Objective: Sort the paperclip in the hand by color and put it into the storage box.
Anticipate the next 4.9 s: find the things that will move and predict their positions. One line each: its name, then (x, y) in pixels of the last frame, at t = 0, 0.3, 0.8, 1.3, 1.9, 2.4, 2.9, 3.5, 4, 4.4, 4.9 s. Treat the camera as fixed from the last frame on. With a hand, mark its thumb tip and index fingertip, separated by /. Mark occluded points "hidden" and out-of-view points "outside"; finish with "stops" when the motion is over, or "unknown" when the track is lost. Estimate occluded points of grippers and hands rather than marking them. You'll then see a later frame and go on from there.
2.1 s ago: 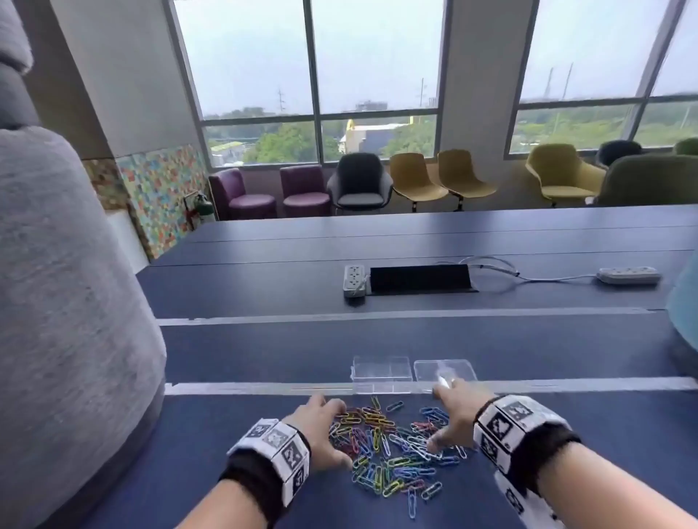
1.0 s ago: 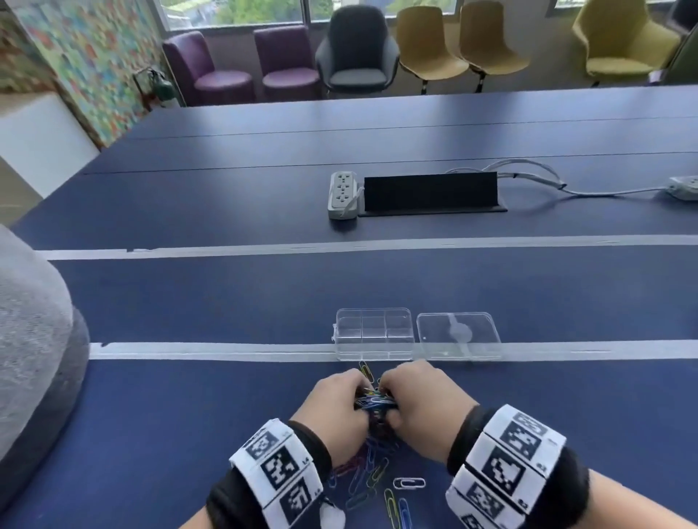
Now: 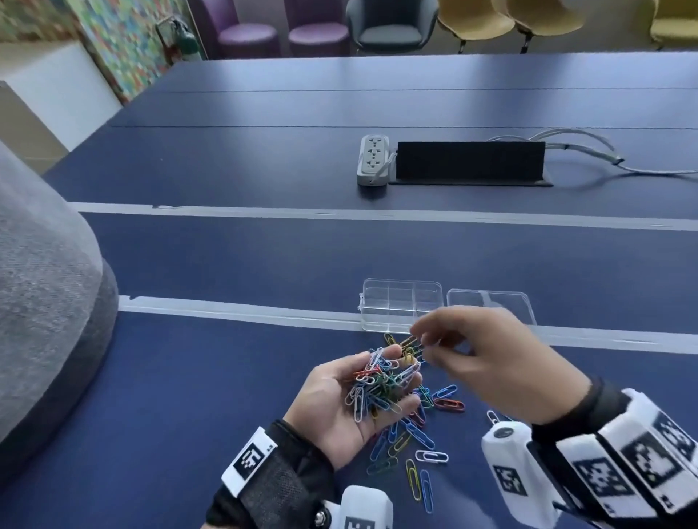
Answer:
bunch of mixed-color paperclips: (380, 384) (379, 385) (379, 386) (374, 385) (374, 371) (362, 357) (366, 359) (369, 388) (374, 367) (371, 363) (367, 365)
bunch of yellow paperclips: hidden hidden hidden hidden hidden hidden (393, 363) (364, 356) (398, 319) (412, 319) (425, 319)
left hand: (376, 356)/(410, 355) (378, 352)/(409, 348) (380, 353)/(403, 351) (383, 351)/(396, 364) (372, 339)/(404, 336) (353, 328)/(397, 313) (347, 327)/(392, 317) (347, 324)/(395, 336) (370, 333)/(401, 327) (363, 334)/(396, 328) (357, 333)/(393, 327)
right hand: (427, 352)/(406, 339) (407, 364)/(394, 336) (424, 344)/(417, 347) (382, 348)/(387, 370) (395, 317)/(376, 324) (372, 381)/(366, 367) (413, 361)/(415, 370) (348, 357)/(339, 360) (366, 299)/(375, 308) (423, 275)/(421, 288) (432, 278)/(414, 287)

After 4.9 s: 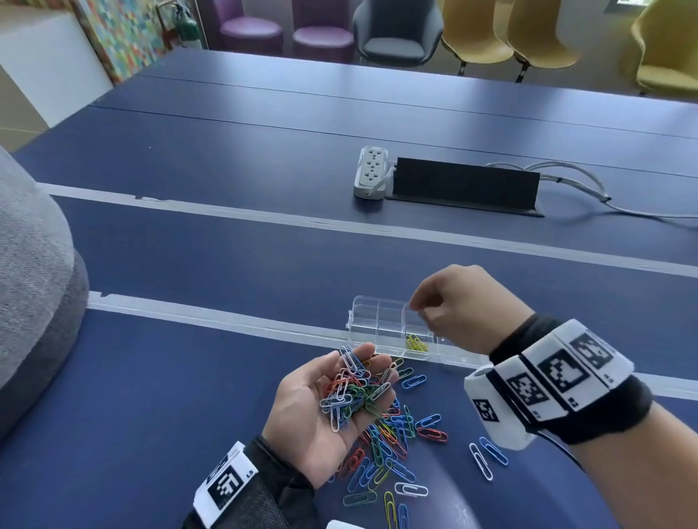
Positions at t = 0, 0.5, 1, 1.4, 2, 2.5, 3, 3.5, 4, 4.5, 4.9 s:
bunch of mixed-color paperclips: (353, 389) (367, 396) (363, 393) (360, 390) (358, 389) (355, 390) (346, 390) (337, 387) (354, 394) (348, 384) (334, 381)
bunch of white paperclips: hidden hidden hidden (395, 365) (403, 365) (388, 388) (395, 336) (386, 333) (387, 335) stops
left hand: (345, 354)/(382, 351) (355, 353)/(395, 363) (363, 359)/(394, 354) (362, 354)/(389, 348) (356, 355)/(382, 343) (354, 353)/(377, 340) (348, 356)/(372, 345) (339, 354)/(367, 343) (342, 344)/(389, 351) (340, 346)/(381, 338) (333, 347)/(368, 326)
right hand: (426, 303)/(406, 309) (360, 350)/(354, 333) (394, 331)/(391, 336) (395, 353)/(390, 358) (401, 373)/(379, 369) (393, 387)/(371, 389) (403, 339)/(393, 345) (388, 321)/(386, 330) (350, 356)/(343, 349) (371, 332)/(369, 334) (332, 419)/(348, 403)

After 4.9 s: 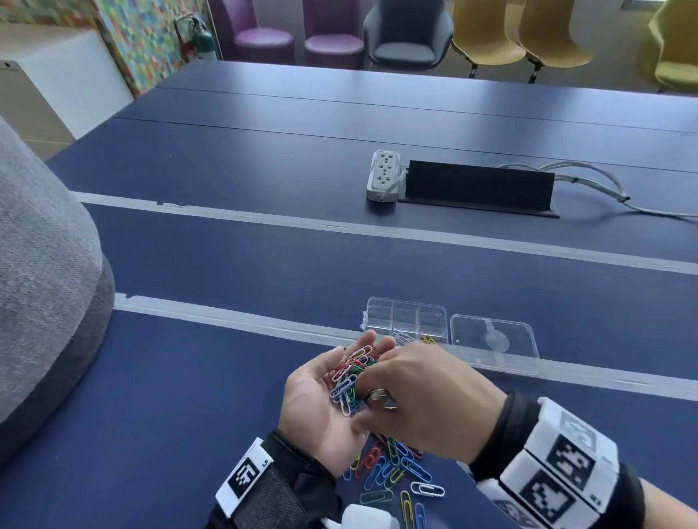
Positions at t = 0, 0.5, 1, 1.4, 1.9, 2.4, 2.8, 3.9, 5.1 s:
bunch of mixed-color paperclips: (350, 380) (348, 384) (347, 386) (337, 384) (336, 382) (342, 378) (350, 376) (362, 383) (369, 393)
bunch of blue paperclips: (380, 399) (387, 352) (395, 309) (384, 320) (370, 334) stops
left hand: (349, 346)/(383, 326) (355, 349)/(384, 336) (341, 359)/(374, 343) (332, 355)/(365, 338) (331, 356)/(363, 337) (337, 350)/(367, 334) (346, 346)/(381, 330) (366, 351)/(392, 343) (343, 337)/(401, 345)
right hand: (349, 417)/(364, 401) (369, 392)/(360, 399) (402, 303)/(399, 306) (386, 317)/(383, 323) (378, 301)/(349, 301) (393, 345)/(380, 343) (386, 401)/(380, 396) (387, 357)/(380, 358) (368, 362)/(359, 360)

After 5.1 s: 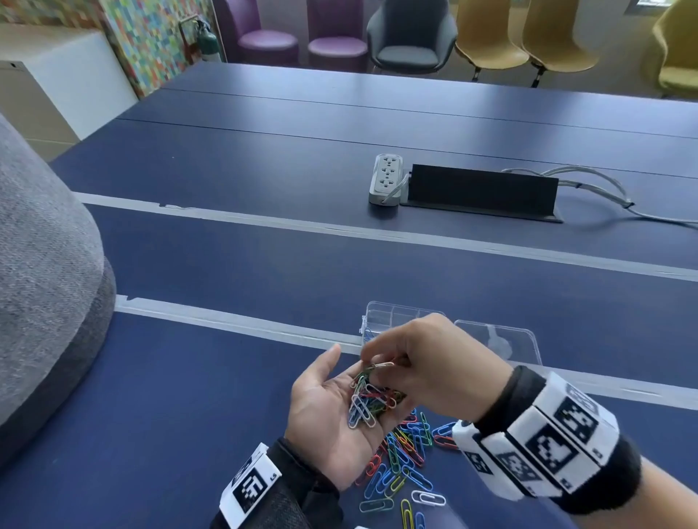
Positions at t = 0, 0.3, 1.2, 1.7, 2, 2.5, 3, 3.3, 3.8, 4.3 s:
bunch of green paperclips: (371, 368) (387, 356) (429, 325) stops
bunch of red paperclips: hidden hidden hidden hidden hidden (368, 397) (386, 363) (382, 352) hidden hidden
left hand: (345, 342)/(403, 352) (359, 354)/(393, 355) (356, 359)/(392, 348) (359, 351)/(399, 343) (358, 355)/(400, 347) (359, 357)/(395, 345) (365, 358)/(402, 350) (377, 359)/(406, 355) (367, 358)/(400, 344) (369, 363)/(404, 349)
right hand: (370, 368)/(360, 366) (366, 352)/(360, 360) (444, 298)/(422, 299) (396, 363)/(384, 364) (393, 365)/(383, 372) (384, 395)/(374, 392) (396, 339)/(379, 351) (394, 337)/(375, 341) (392, 357)/(389, 360) (386, 351)/(374, 349)

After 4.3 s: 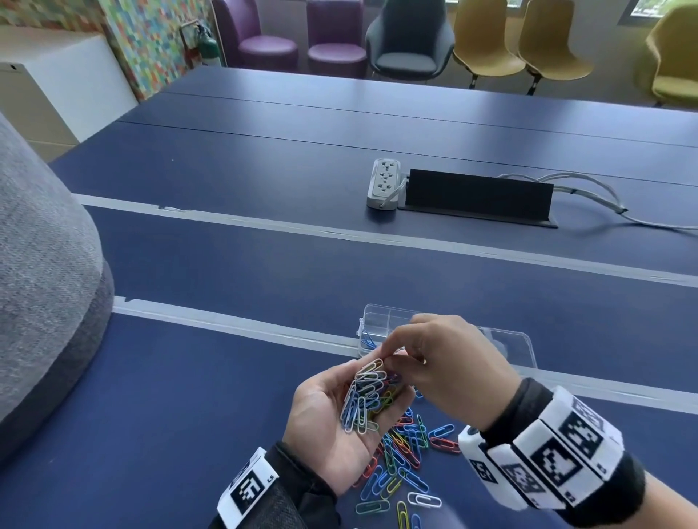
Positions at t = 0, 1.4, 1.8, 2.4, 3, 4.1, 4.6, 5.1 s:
bunch of mixed-color paperclips: (368, 396) (350, 398) (354, 399) (353, 398) (361, 402) (364, 393) (367, 389) (369, 390)
left hand: (366, 365)/(400, 351) (354, 361)/(384, 349) (359, 364)/(388, 351) (358, 365)/(389, 350) (370, 367)/(399, 354) (357, 353)/(392, 357) (361, 351)/(395, 346) (360, 353)/(400, 343)
right hand: (383, 353)/(371, 351) (408, 287)/(378, 294) (412, 299)/(397, 296) (401, 299)/(385, 304) (416, 301)/(394, 309) (372, 351)/(365, 354) (384, 345)/(367, 345) (386, 347)/(369, 355)

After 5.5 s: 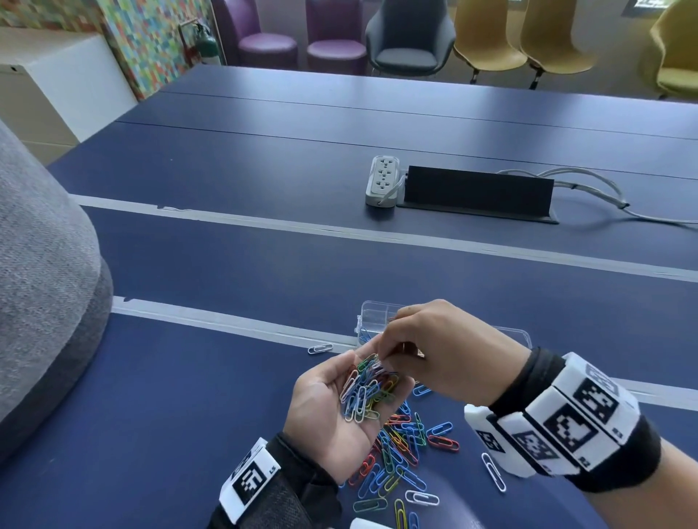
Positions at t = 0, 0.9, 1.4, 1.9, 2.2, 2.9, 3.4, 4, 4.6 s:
bunch of mixed-color paperclips: (366, 389) (367, 404) (359, 406) (361, 402) (353, 404) (362, 396) (364, 392) (359, 391) (348, 382)
bunch of white paperclips: hidden (360, 383) (349, 387) (354, 390) (347, 392) (362, 363) (408, 288) (393, 330) hidden
left hand: (356, 353)/(397, 340) (354, 348)/(390, 344) (354, 350)/(375, 350) (347, 345)/(385, 346) (348, 350)/(378, 351) (359, 351)/(384, 352) (354, 356)/(391, 342) (346, 353)/(385, 342) (330, 343)/(375, 325)
right hand: (385, 359)/(377, 365) (371, 382)/(337, 387) (353, 387)/(344, 391) (360, 383)/(344, 396) (369, 412)/(347, 418) (367, 365)/(350, 369) (415, 281)/(397, 288) (405, 310)/(386, 318) (374, 396)/(363, 395)

